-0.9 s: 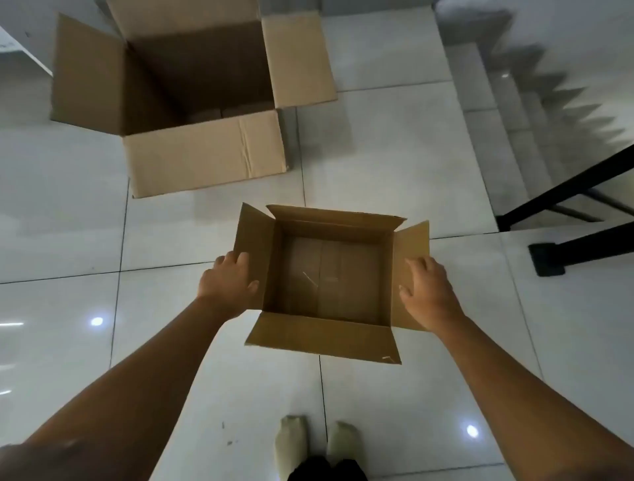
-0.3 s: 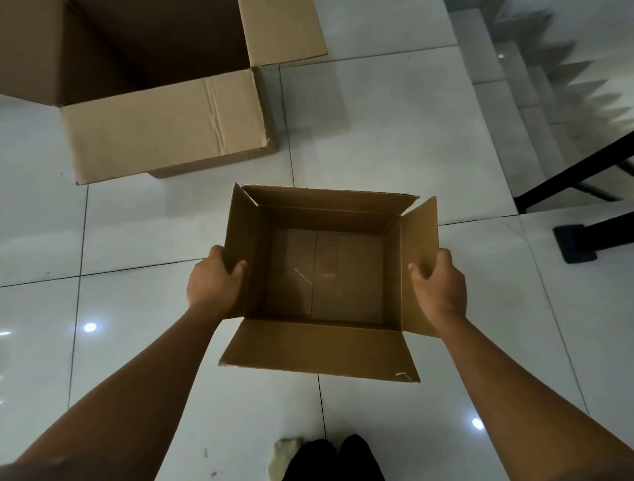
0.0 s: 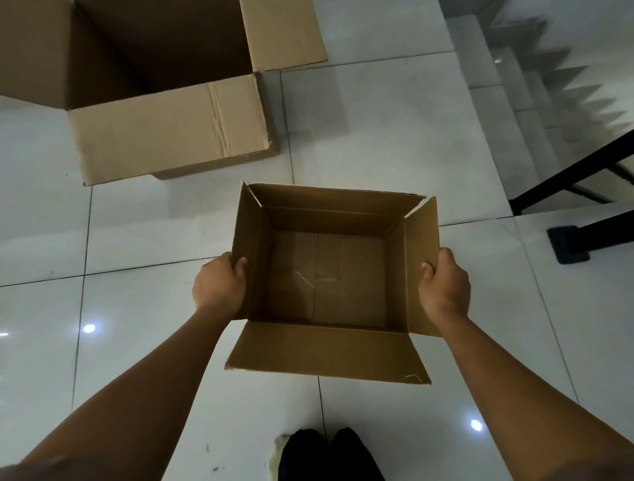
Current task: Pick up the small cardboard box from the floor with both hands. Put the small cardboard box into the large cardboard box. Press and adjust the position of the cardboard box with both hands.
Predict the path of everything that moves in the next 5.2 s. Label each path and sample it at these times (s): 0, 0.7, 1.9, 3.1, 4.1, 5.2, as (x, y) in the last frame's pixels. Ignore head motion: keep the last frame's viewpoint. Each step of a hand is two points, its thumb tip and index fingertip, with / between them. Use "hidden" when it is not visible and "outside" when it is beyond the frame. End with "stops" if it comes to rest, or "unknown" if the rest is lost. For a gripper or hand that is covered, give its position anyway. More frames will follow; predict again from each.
small cardboard box: (332, 279) (361, 87) outside (158, 54) (146, 40) outside
large cardboard box: (163, 59) (163, 59) (163, 59) (163, 59) (153, 42) outside
left hand: (239, 254)/(230, 264) outside/(56, 66) outside (80, 64)/(71, 58) (116, 88)/(114, 94) outside
right hand: (427, 263)/(436, 256) outside outside (229, 30)/(234, 20) (190, 80)/(234, 67) outside

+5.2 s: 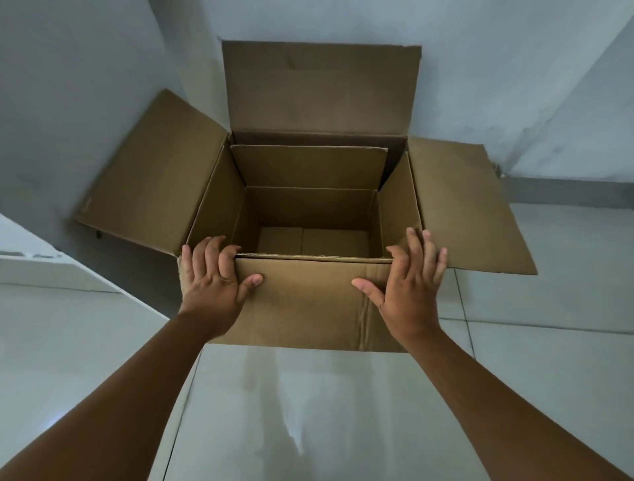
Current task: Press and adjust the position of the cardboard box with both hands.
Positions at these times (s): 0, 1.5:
small cardboard box: (307, 206) (266, 184)
large cardboard box: (309, 200) (268, 202)
left hand: (257, 272)/(236, 244) (211, 240)/(185, 199)
right hand: (354, 276)/(392, 254) (297, 239)/(337, 222)

